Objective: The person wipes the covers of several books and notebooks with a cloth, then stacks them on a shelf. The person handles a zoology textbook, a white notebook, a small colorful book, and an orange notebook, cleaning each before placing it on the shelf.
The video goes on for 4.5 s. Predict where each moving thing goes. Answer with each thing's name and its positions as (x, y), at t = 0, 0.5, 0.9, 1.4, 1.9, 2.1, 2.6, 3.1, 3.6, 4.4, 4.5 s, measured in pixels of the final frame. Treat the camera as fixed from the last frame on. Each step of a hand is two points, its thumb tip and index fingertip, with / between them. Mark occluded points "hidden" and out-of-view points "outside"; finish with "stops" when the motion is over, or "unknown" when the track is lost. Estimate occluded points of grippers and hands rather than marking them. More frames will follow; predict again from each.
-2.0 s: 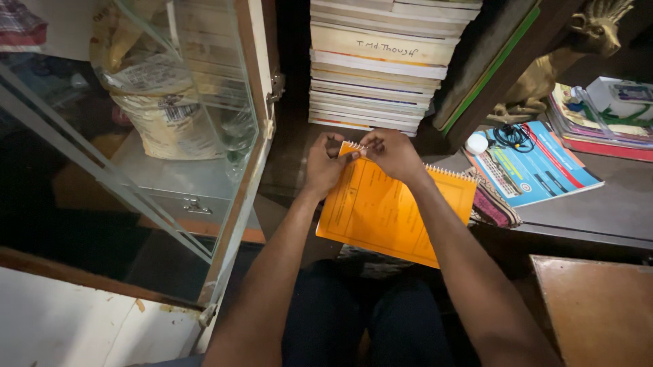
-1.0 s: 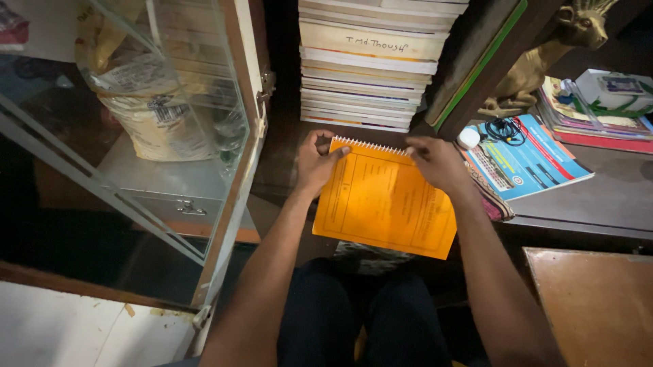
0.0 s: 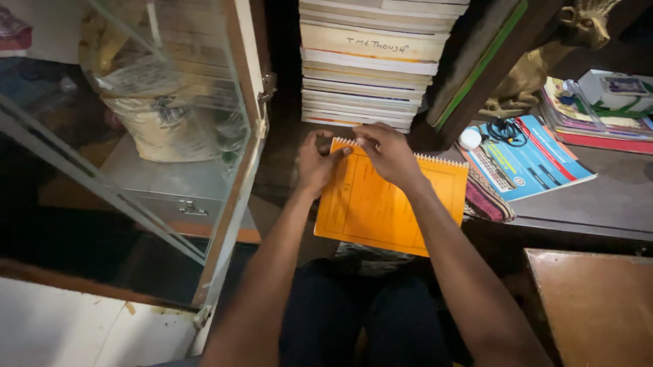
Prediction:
left hand: (348, 149)/(334, 135) (341, 149)/(330, 132) (343, 149)/(332, 132) (349, 150)/(332, 133) (347, 149)/(332, 130) (349, 149)/(333, 129) (349, 148)/(333, 128) (349, 151)/(334, 133) (352, 153)/(339, 135) (333, 157)/(331, 152) (330, 172)/(334, 162)
right hand: (361, 142)/(357, 131) (336, 141)/(333, 133) (336, 139)/(337, 134) (343, 138)/(342, 138) (361, 140)/(357, 135) (361, 150)/(361, 139) (374, 150)/(374, 141) (388, 153)/(383, 146) (388, 157)/(385, 148) (452, 189)/(456, 168) (460, 184)/(463, 164)

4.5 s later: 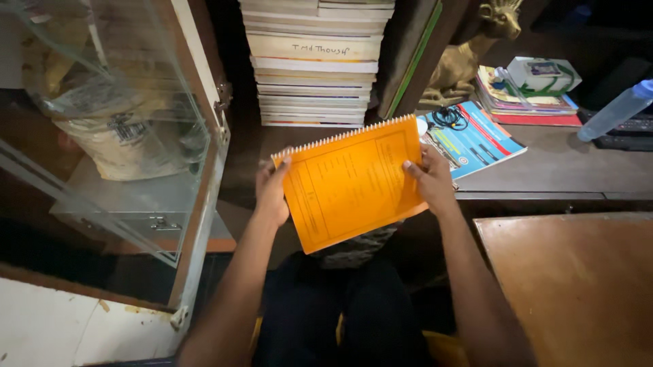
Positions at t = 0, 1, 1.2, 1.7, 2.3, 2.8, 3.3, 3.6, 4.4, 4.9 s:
orange spiral notebook: (352, 183) (368, 172) (365, 180) (332, 186) (317, 192) (316, 190) (319, 189) (314, 192) (390, 220) (368, 209)
pink patterned cloth: (444, 179) (444, 179) (444, 179) (418, 183) (351, 171) (349, 166) (301, 155) (390, 151) (419, 156) (419, 156)
left hand: (289, 165)/(292, 156) (320, 250)/(308, 206) (325, 217)/(327, 179) (291, 205)/(293, 202) (275, 215)/(278, 210) (270, 212)/(280, 200) (270, 208)/(280, 198) (266, 209)/(276, 197) (370, 266)/(373, 230) (333, 206)/(335, 196)
right hand: (406, 164)/(407, 146) (413, 176)/(410, 162) (403, 174)/(398, 161) (412, 191)/(410, 171) (355, 180)/(350, 171) (349, 174)/(339, 163) (298, 166)/(289, 158) (388, 154)/(383, 138) (423, 208)/(411, 201) (408, 216)/(400, 205)

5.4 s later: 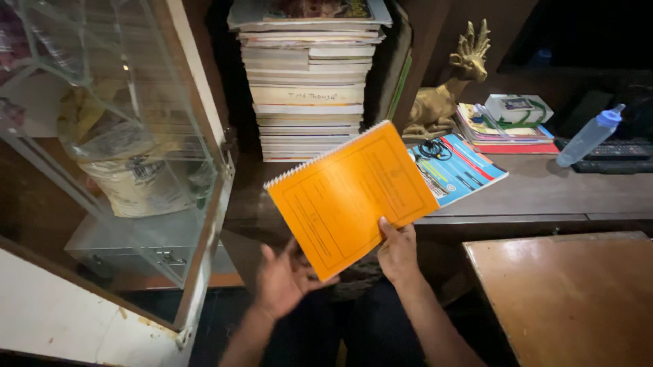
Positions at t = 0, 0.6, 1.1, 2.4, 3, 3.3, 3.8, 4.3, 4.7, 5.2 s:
orange spiral notebook: (352, 199) (338, 180) (333, 93) outside outside outside (317, 2) (317, 2) hidden hidden
pink patterned cloth: (409, 182) (409, 182) (409, 182) (409, 182) (409, 182) (409, 182) (409, 182) (409, 182) (411, 182) (398, 193)
blue book with red stripe: (455, 170) (455, 170) (455, 170) (455, 170) (455, 170) (455, 170) (455, 170) (455, 170) (455, 170) (469, 167)
left hand: (264, 245)/(309, 230) (284, 220)/(288, 201) (261, 137)/(252, 106) outside (276, 8)/outside (274, 19)/outside (266, 26)/outside (378, 177)/(373, 157) (417, 195)/(422, 178) (434, 176)/(439, 157)
right hand: (383, 220)/(386, 206) (405, 206)/(404, 186) (406, 129)/(408, 102) outside (381, 16)/outside (383, 14)/outside (392, 35)/(402, 8) (435, 182)/(437, 163) (488, 203)/(490, 188) (455, 212)/(453, 196)

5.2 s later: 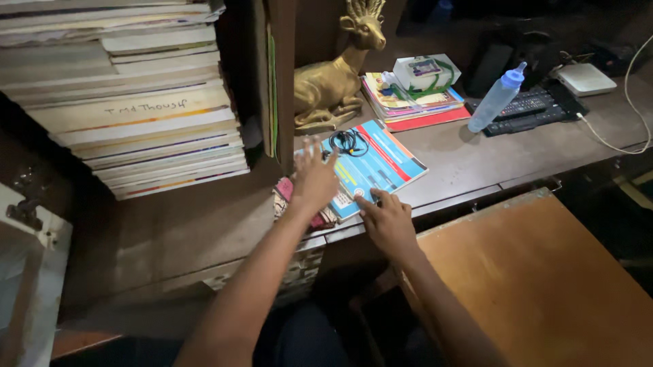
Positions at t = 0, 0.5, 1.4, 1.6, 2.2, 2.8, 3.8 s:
pink patterned cloth: (301, 204) (292, 197) (257, 215) (257, 216) (291, 178) (192, 232) (295, 186)
blue book with red stripe: (365, 168) (360, 158) (351, 171) stops
left hand: (336, 176)/(338, 152) (341, 196)/(339, 178) (276, 230)/(262, 206) (262, 229)/(255, 206) (202, 233)/(195, 216) (157, 255)/(155, 244) (251, 249)/(240, 223)
right hand: (363, 216)/(359, 198) (346, 207)/(343, 193) (338, 212)/(340, 193) (298, 240)/(297, 217) (291, 207)/(292, 175) (183, 268)/(181, 231) (304, 197)/(313, 168)

